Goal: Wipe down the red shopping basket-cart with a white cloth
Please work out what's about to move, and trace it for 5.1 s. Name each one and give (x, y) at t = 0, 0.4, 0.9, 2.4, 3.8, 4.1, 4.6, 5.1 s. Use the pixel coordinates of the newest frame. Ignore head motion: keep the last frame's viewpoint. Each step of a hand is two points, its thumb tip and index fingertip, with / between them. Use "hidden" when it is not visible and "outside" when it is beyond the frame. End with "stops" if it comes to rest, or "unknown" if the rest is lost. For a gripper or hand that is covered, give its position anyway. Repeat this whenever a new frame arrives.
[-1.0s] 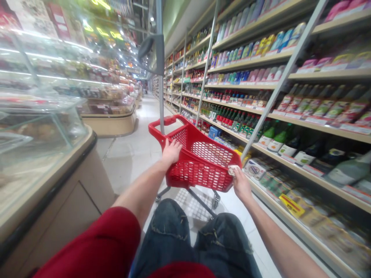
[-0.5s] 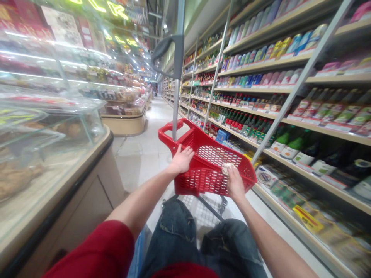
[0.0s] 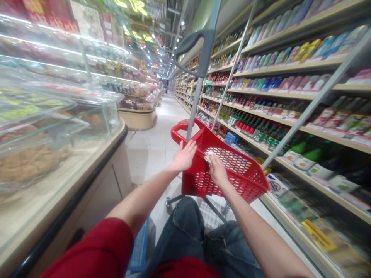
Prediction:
white cloth: (209, 157) (203, 151) (217, 157) (247, 170) (254, 175) (234, 166) (225, 162) (222, 158)
left hand: (191, 158)/(198, 148) (187, 156)/(195, 144) (196, 157)/(204, 148) (220, 174)/(226, 164) (211, 167)/(213, 155) (211, 169)/(214, 156) (210, 168)/(214, 156) (208, 165)/(211, 153)
right hand: (214, 167)/(209, 156) (205, 157)/(202, 149) (217, 163)/(214, 156) (247, 178)/(244, 169) (252, 183)/(250, 173) (236, 177)/(233, 166) (227, 172)/(225, 162) (224, 169)/(221, 159)

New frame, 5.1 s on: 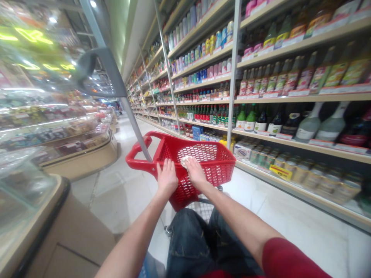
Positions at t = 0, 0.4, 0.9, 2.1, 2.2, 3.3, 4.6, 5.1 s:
white cloth: (185, 161) (196, 160) (181, 159) (195, 159) (201, 159) (222, 158) (148, 176) (163, 188)
left hand: (174, 175)/(173, 161) (167, 174)/(165, 160) (165, 173)/(161, 159) (183, 175)/(183, 163) (183, 175)/(183, 162) (191, 175)/(191, 163) (151, 199)/(146, 184) (162, 192)/(161, 186)
right hand: (191, 170)/(186, 161) (198, 168)/(193, 160) (184, 168)/(179, 160) (200, 168)/(194, 160) (204, 167)/(199, 160) (223, 165)/(218, 158) (157, 183)/(149, 178) (169, 189)/(160, 184)

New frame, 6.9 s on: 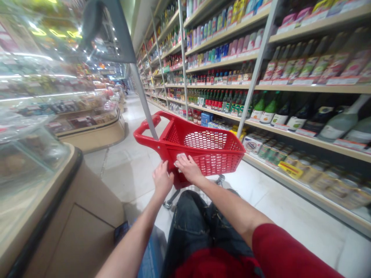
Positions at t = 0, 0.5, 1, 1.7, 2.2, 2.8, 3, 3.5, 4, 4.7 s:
white cloth: (181, 159) (190, 153) (200, 151) (214, 154) (220, 149) (236, 155) (236, 163) (239, 161) (237, 157) (222, 153)
left hand: (170, 173)/(168, 162) (180, 173)/(179, 158) (189, 172)/(190, 157) (205, 168)/(207, 154) (209, 167)/(211, 153) (227, 167)/(229, 154) (229, 171)/(232, 159) (225, 170)/(228, 158) (209, 165)/(211, 152) (191, 163)/(192, 152)
right hand: (181, 167)/(175, 163) (190, 163)/(184, 157) (200, 161)/(195, 154) (211, 163)/(207, 155) (220, 159)/(215, 151) (236, 164)/(231, 154) (238, 170)/(232, 161) (240, 169)/(235, 159) (235, 166)/(231, 155) (227, 164)/(219, 153)

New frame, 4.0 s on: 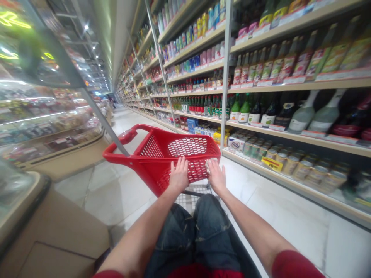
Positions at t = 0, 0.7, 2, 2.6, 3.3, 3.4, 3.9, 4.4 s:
red shopping basket-cart: (168, 158) (166, 163) hidden (176, 166) (174, 167) (174, 168) (175, 167) (175, 165)
white cloth: (212, 162) (196, 160) (204, 164) (206, 165) (192, 168) (187, 167) (169, 164) (179, 166)
left hand: (184, 174)/(186, 160) (165, 176)/(166, 163) unknown
right hand: (212, 171)/(207, 160) (202, 170)/(193, 160) (202, 174)/(200, 164) (209, 170)/(208, 157) (217, 178)/(215, 166) (217, 179)/(216, 166) (218, 179)/(215, 165) (219, 181)/(217, 166)

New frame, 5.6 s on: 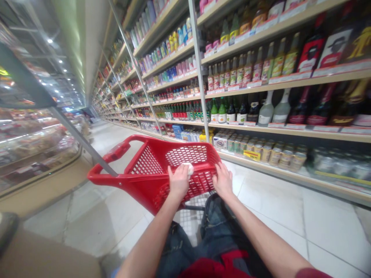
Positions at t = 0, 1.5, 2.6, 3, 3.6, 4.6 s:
white cloth: (188, 169) (202, 166) (200, 162) (203, 163) (202, 155) (139, 172)
left hand: (187, 174)/(189, 166) (185, 183)/(183, 169) (185, 182)/(182, 168) (164, 182)/(161, 170) (160, 181)/(157, 168) (136, 186)/(132, 171)
right hand: (216, 176)/(214, 165) (209, 173)/(201, 164) (206, 172)/(197, 162) (209, 173)/(201, 162) (205, 164)/(197, 155) (150, 180)/(135, 172)

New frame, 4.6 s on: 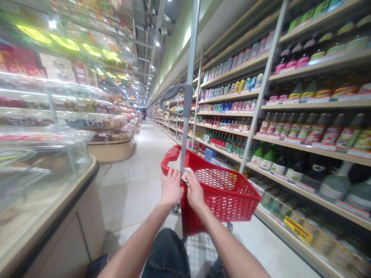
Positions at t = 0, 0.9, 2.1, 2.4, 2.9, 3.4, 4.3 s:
red shopping basket-cart: (210, 190) (211, 188) (212, 187) (213, 186) (213, 186) (214, 186) (208, 182)
white cloth: (186, 175) (190, 153) (193, 196) (200, 182) (197, 182) (199, 188) (207, 178)
left hand: (181, 185)/(182, 172) (177, 183)/(178, 168) (182, 185)/(182, 169) (181, 195)/(179, 177) (181, 208)/(183, 190) (183, 180)/(183, 166) (187, 177)/(188, 173)
right hand: (191, 186)/(184, 173) (191, 165)/(183, 161) (194, 209)/(186, 202) (200, 198)/(193, 188) (198, 196)/(190, 187) (202, 200)/(194, 189) (205, 188)/(203, 175)

